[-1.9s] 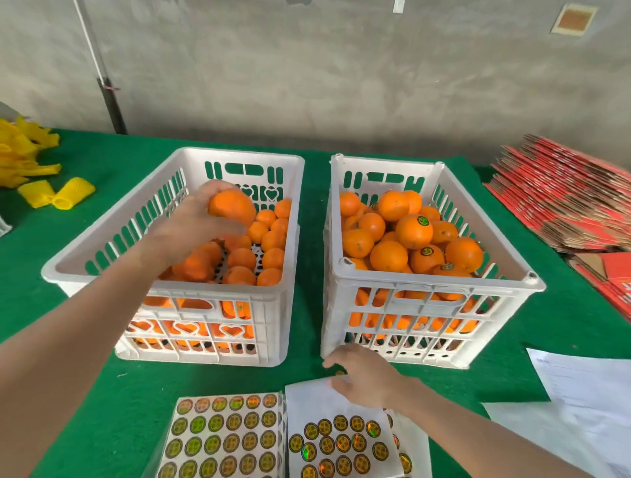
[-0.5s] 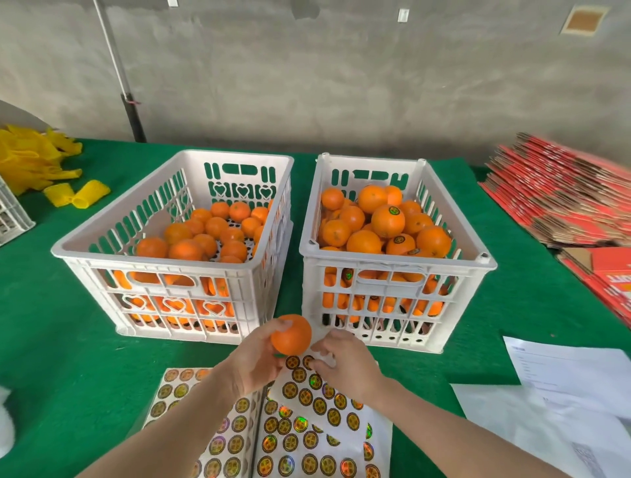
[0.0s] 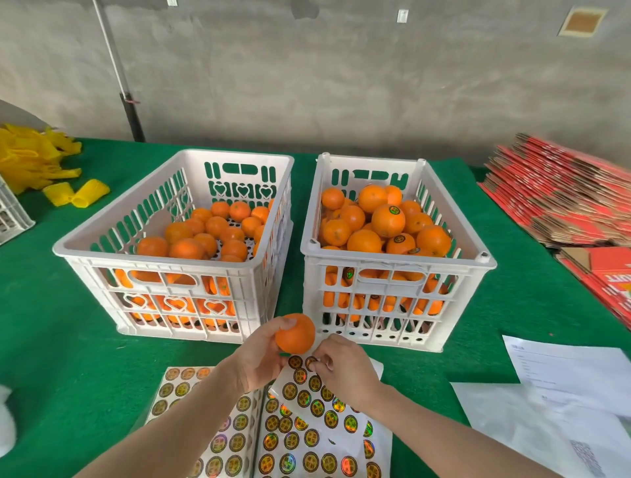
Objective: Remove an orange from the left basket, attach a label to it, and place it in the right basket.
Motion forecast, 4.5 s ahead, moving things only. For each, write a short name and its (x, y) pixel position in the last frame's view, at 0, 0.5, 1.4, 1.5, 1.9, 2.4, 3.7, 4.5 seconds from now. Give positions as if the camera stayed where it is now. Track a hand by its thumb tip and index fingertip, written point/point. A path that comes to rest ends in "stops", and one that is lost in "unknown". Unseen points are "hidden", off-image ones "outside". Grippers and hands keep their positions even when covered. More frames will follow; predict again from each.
orange: (295, 334) (291, 340) (289, 302) (289, 307) (294, 307) (294, 305) hidden hidden
round holographic sticker: hidden (316, 355) (317, 309) (309, 311) (301, 314) (298, 310) hidden hidden
left hand: (299, 326)/(304, 326) (300, 335)/(302, 335) (288, 287)/(293, 287) (293, 287)/(297, 290) (289, 275)/(308, 288) (290, 275)/(307, 282) (196, 215)/(205, 212) (223, 233)/(237, 203)
right hand: (310, 357)/(311, 352) (320, 352)/(321, 356) (318, 302)/(315, 307) (311, 305)/(311, 309) (302, 302)/(305, 305) (293, 300)/(298, 295) (279, 202)/(287, 179) (251, 222)/(236, 206)

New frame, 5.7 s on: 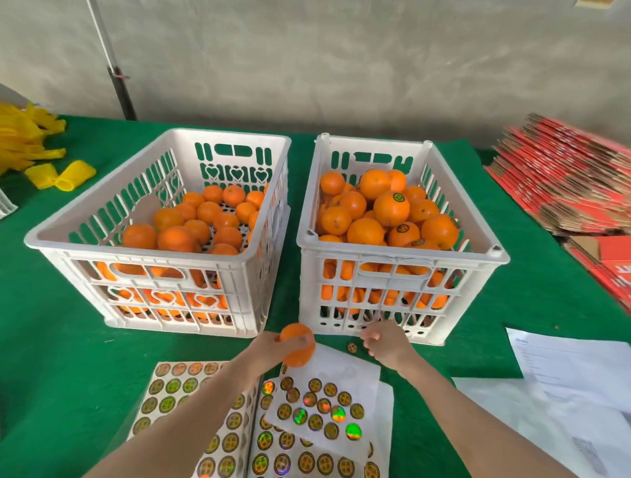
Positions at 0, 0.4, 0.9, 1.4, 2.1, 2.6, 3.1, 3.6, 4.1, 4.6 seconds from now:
orange: (297, 344) (301, 347) (284, 331) (299, 311) (293, 299) (293, 250) (362, 178) (360, 189) (359, 198) (359, 198)
orange: (176, 240) (176, 240) (176, 240) (176, 240) (176, 240) (176, 240) (176, 240) (176, 240) (184, 210) (195, 162)
partly used white sticker sheet: (323, 400) (328, 383) stops
round holographic sticker: (352, 348) (352, 346) (352, 344) (325, 312) (301, 302) (301, 255) (368, 169) (363, 178) (359, 186) (359, 186)
left hand: (311, 335)/(292, 342) (314, 337)/(296, 344) (295, 323)/(288, 326) (298, 302)/(314, 297) (289, 291)/(312, 283) (288, 233)/(317, 235) (239, 225)/(245, 225) (186, 202)/(205, 197) unknown
right hand: (374, 339)/(362, 338) (357, 341)/(347, 336) (365, 341)/(357, 339) (326, 307)/(323, 313) (299, 297)/(312, 289) (270, 281)/(287, 219) (349, 181)/(367, 163) (321, 177)/(330, 154) (239, 215)/(239, 209) (327, 332)/(322, 339)

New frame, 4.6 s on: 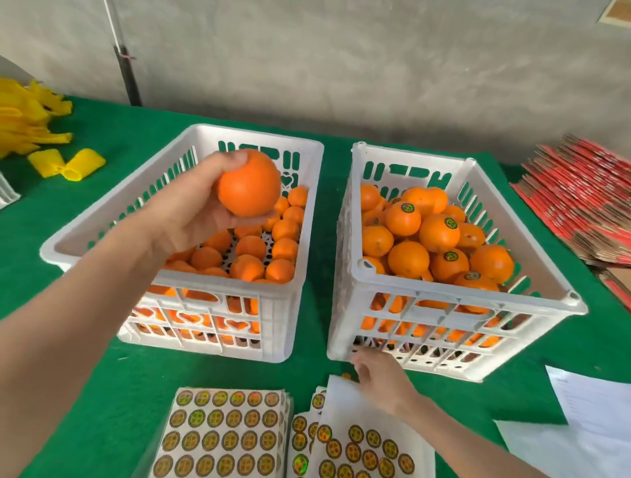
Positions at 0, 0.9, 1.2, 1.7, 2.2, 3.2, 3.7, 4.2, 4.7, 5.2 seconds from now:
orange: (248, 183) (338, 324) (340, 339) (345, 332) (350, 324) (464, 211) (455, 208) stops
orange: hidden hidden hidden hidden hidden hidden hidden (269, 237) (351, 321) (383, 366)
round holographic sticker: (346, 376) (381, 358) (403, 346) (369, 349) (375, 349) hidden hidden hidden hidden hidden
left hand: (249, 157)/(264, 166) (363, 334)/(351, 299) (356, 366)/(359, 315) (372, 351)/(370, 314) (372, 335)/(378, 303) (353, 204)/(359, 199) unknown
right hand: (362, 366)/(356, 373) (363, 366)/(359, 372) (397, 340)/(401, 350) (369, 338)/(369, 344) (353, 365)/(379, 298) (426, 187)/(432, 164) (290, 237)/(281, 234) (292, 246)/(275, 209) (336, 351)/(354, 288) (417, 394)/(359, 351)

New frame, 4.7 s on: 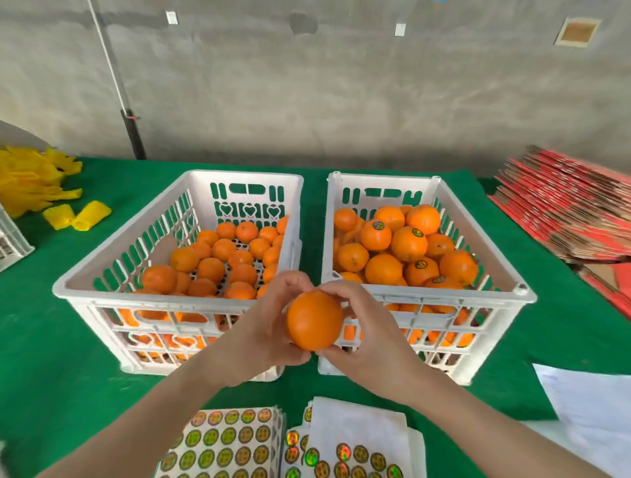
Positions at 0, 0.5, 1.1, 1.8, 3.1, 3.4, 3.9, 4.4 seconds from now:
orange: (314, 319) (349, 360) (304, 401) (319, 394) (320, 400) (324, 392) (328, 391) (329, 384)
partly used white sticker sheet: (357, 445) (357, 445) (356, 468) (341, 444) (339, 455) (340, 427) stops
round holographic sticker: hidden hidden hidden hidden (351, 408) (353, 407) (347, 383) (341, 385)
left hand: (316, 358)/(319, 289) (365, 396)/(351, 318) (323, 402)/(306, 401) (332, 394)/(330, 386) (332, 408)/(331, 388) (336, 388)/(328, 378) (342, 393)/(341, 376) (327, 370)/(336, 361)
right hand: (307, 349)/(311, 289) (368, 373)/(332, 350) (333, 424)/(360, 422) (339, 410)/(333, 394) (352, 403)/(357, 411) (358, 404)/(359, 415) (349, 380)/(342, 379) (335, 382)/(344, 390)

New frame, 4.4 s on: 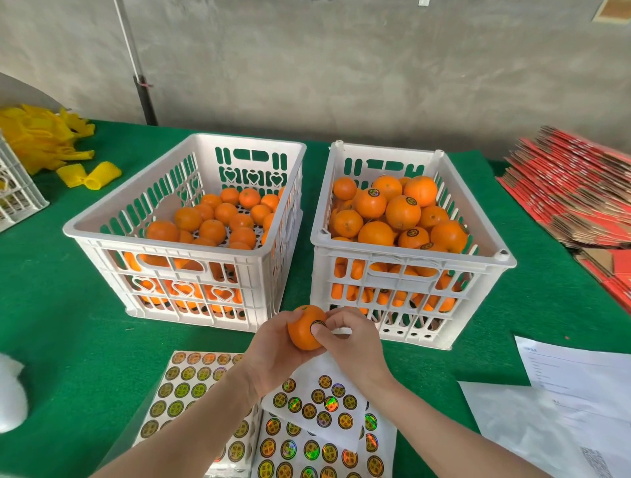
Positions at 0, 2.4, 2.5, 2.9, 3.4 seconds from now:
orange: hidden hidden (185, 210) (210, 189) (287, 234)
round holographic sticker: hidden (232, 177) (233, 165) (257, 191) (302, 238)
right hand: (313, 326)/(320, 332) (231, 203)/(233, 175) (219, 209)/(230, 162) (205, 215)/(252, 132) (303, 230)/(299, 241)

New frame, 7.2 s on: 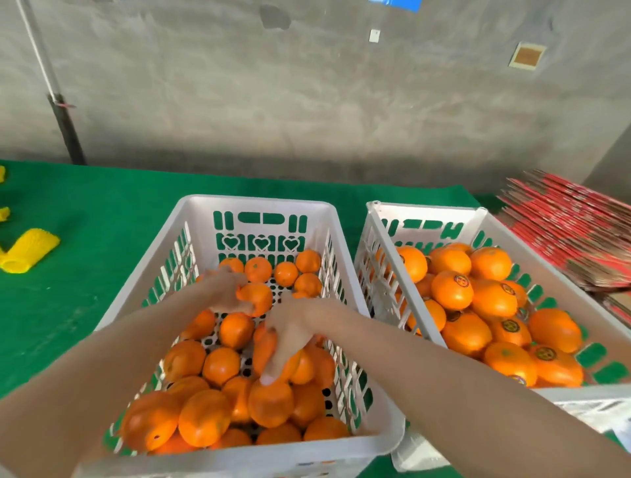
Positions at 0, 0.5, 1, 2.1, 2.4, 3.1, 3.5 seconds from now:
orange: hidden hidden hidden (283, 271) (274, 276) (338, 348) (515, 465)
orange: (274, 355) (314, 383) (332, 377) (332, 377) (332, 377) hidden hidden
orange: (258, 270) (258, 270) (258, 270) (259, 283) (246, 294) (229, 379) (331, 435)
right hand: (270, 372)/(282, 335) (289, 408)/(300, 351) (276, 302)/(277, 300) (285, 286)/(280, 252) (268, 293)/(277, 262) (306, 309)/(298, 315) outside/(456, 412)

